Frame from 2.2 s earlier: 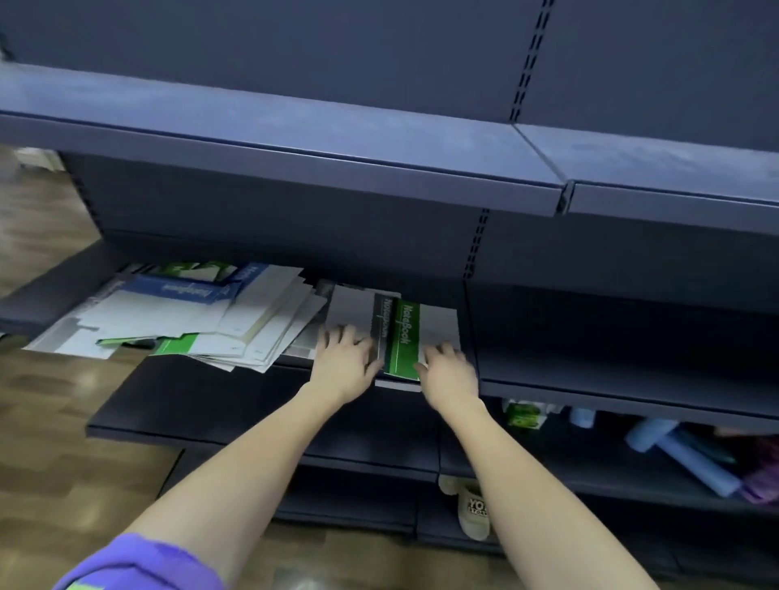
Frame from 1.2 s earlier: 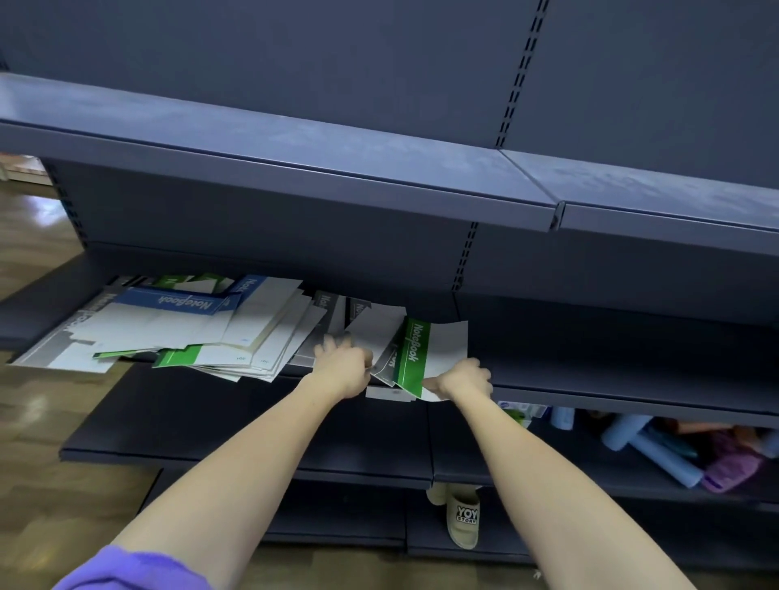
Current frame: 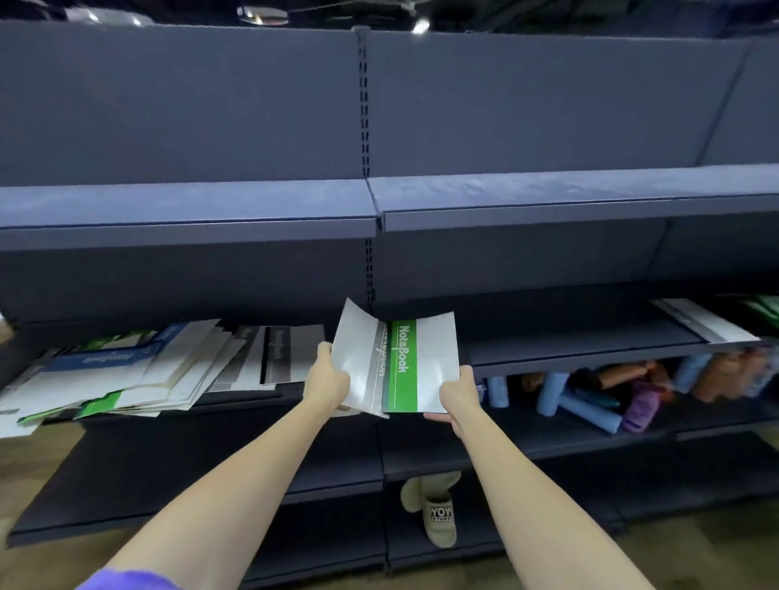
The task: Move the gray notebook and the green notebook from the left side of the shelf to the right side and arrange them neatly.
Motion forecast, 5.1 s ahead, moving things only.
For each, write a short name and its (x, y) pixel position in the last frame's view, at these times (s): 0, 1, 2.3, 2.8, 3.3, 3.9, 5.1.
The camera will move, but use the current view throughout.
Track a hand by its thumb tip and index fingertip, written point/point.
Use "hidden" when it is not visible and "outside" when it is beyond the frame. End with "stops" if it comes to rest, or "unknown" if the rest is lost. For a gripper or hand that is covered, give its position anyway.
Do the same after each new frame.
gray notebook: (363, 359) (658, 384) (725, 317) (701, 331) (682, 333) (633, 340) (604, 343)
green notebook: (421, 362) (736, 408) outside outside stops
left hand: (328, 379)/(338, 357) (650, 377)/(654, 376) (735, 311)/(735, 310) (734, 335)/(727, 332) (717, 334)/(710, 331) (678, 334)/(656, 326) (649, 340)/(627, 332)
right hand: (449, 395)/(446, 373) outside outside outside outside/(765, 322) (725, 326)/(709, 324) (688, 332)/(672, 329)

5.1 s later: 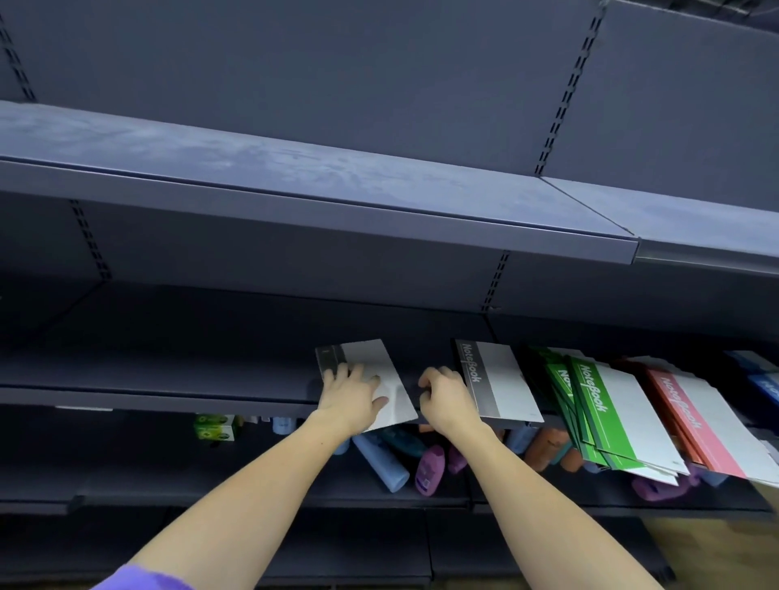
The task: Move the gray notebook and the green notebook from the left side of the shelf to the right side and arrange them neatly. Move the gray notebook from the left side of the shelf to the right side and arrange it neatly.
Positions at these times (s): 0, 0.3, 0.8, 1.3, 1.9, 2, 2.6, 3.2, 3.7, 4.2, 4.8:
gray notebook: outside outside outside outside outside outside outside outside outside outside (60, 415)
left hand: (382, 395)/(375, 377) (368, 397)/(372, 377) (311, 409)/(302, 382) (45, 453)/(34, 434) outside outside outside outside outside outside outside
right hand: (433, 394)/(423, 384) (429, 399)/(420, 389) (365, 403)/(362, 388) (139, 430)/(154, 398) outside outside outside outside outside outside outside

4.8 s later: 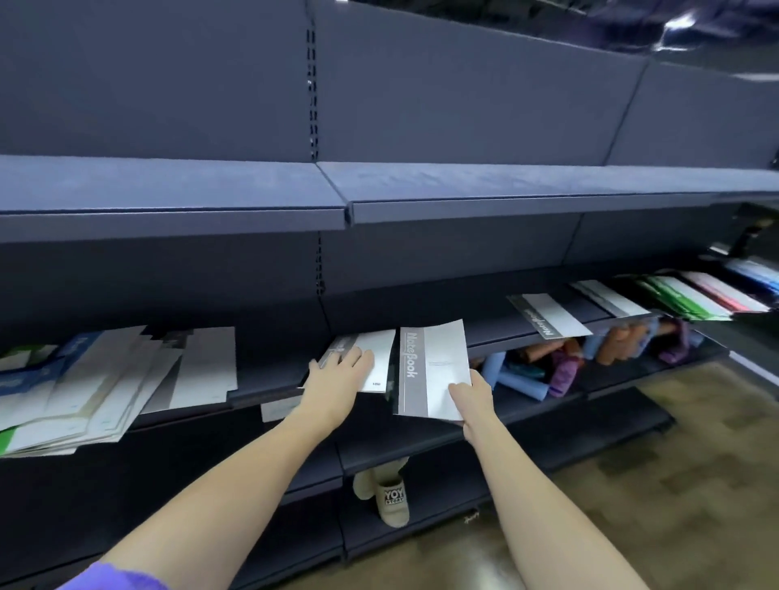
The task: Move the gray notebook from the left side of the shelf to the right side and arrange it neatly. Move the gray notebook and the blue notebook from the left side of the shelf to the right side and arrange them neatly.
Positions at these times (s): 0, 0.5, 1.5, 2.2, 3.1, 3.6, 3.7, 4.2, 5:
gray notebook: (433, 370) (550, 368) (633, 312) (604, 303) hidden hidden hidden hidden hidden
gray notebook: (357, 361) (490, 352) (580, 296) (579, 299) (607, 301) stops
left hand: (330, 390)/(365, 356) (486, 383)/(506, 356) (578, 304)/(600, 284) (594, 310)/(603, 287) (647, 321)/(622, 300) (588, 320)/(566, 304) (573, 333)/(549, 318) (470, 420)/(434, 407) (226, 416)/(195, 409)
right hand: (455, 391)/(446, 374) (580, 388)/(576, 370) (654, 315)/(657, 302) (635, 304)/(628, 302) (649, 301)/(632, 294) (604, 318)/(587, 305) (587, 332)/(570, 316) (494, 410)/(467, 381) (268, 401)/(251, 381)

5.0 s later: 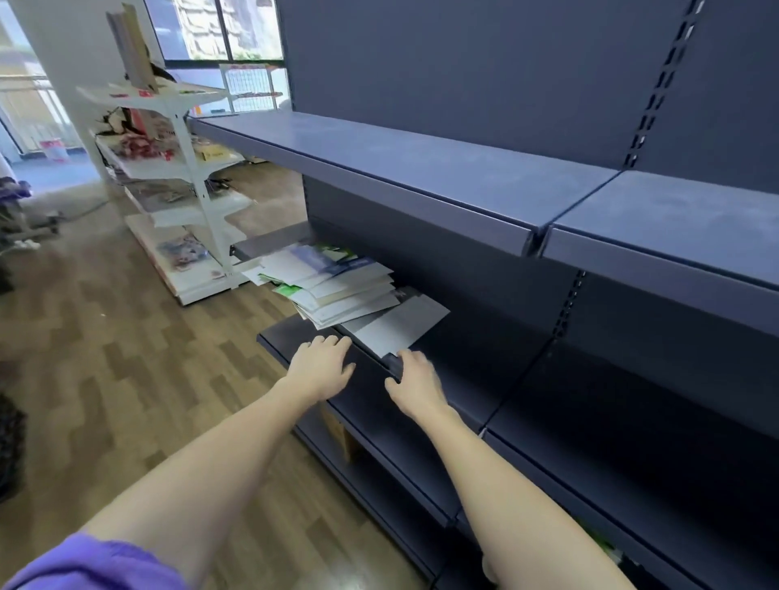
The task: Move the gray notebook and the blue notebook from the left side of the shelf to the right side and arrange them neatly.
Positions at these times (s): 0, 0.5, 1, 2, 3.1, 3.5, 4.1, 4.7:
gray notebook: (400, 325) (406, 316) (421, 350) (531, 456) hidden hidden outside outside
blue notebook: (347, 280) (339, 268) (336, 283) (442, 381) outside outside outside hidden
left hand: (353, 362)/(348, 342) (332, 323)/(339, 302) (332, 324)/(359, 315) (443, 388)/(481, 383) unknown
right hand: (390, 380)/(398, 356) (359, 338)/(381, 322) (397, 378)/(401, 345) (532, 509)/(527, 473) unknown

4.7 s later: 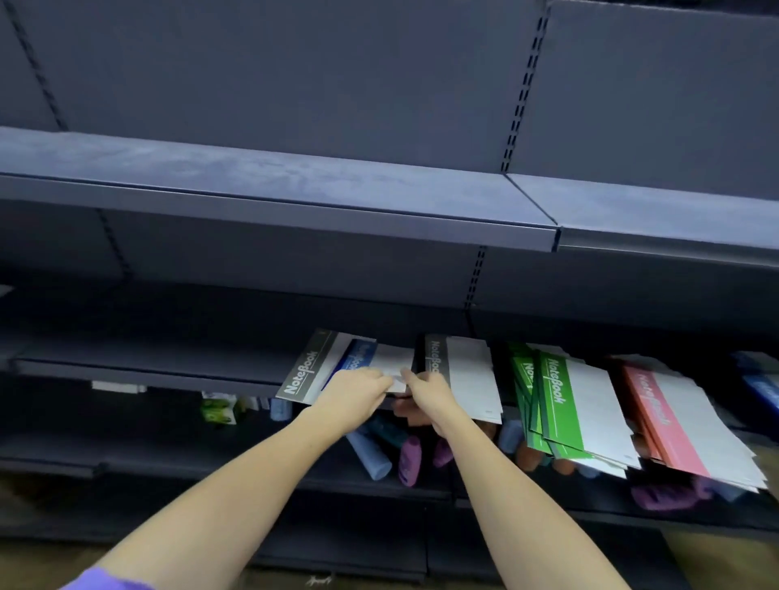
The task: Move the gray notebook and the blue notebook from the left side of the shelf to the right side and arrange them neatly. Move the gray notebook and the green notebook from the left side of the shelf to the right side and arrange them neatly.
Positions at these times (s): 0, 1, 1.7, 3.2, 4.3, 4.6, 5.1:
blue notebook: (375, 364) (657, 414) outside hidden hidden hidden hidden
left hand: (377, 398)/(376, 395) (587, 386)/(582, 377) outside (328, 407)/(314, 383) outside outside outside
right hand: (403, 375)/(404, 389) (732, 454)/(718, 434) outside (367, 413)/(372, 380) outside outside outside

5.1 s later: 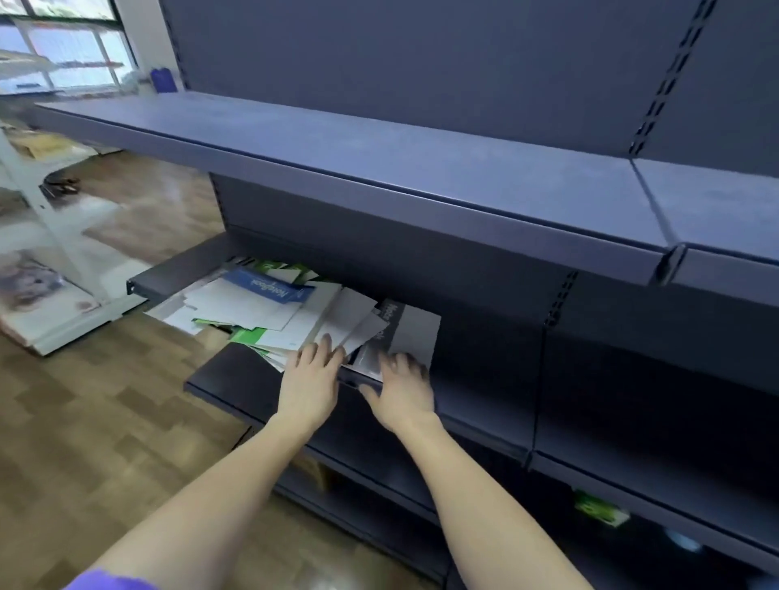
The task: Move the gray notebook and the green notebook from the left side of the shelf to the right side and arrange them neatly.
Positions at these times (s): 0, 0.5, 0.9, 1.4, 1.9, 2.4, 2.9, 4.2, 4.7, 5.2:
gray notebook: (405, 337) (453, 366) (455, 374) (456, 384) (450, 391) (461, 398) (602, 444) outside outside outside
green notebook: (341, 317) (361, 329) (391, 352) (397, 366) (400, 367) (420, 370) (501, 399) outside outside outside
left hand: (319, 394)/(329, 365) (343, 410)/(362, 383) (368, 409)/(383, 373) (403, 426)/(405, 376) (395, 399)/(375, 364) (374, 379)/(381, 341) (472, 396)/(475, 386) outside outside outside
right hand: (365, 385)/(385, 351) (402, 401)/(436, 374) (426, 413)/(437, 383) (429, 426)/(442, 393) (434, 409)/(500, 411) (491, 434)/(489, 414) (641, 497)/(640, 468) outside outside outside

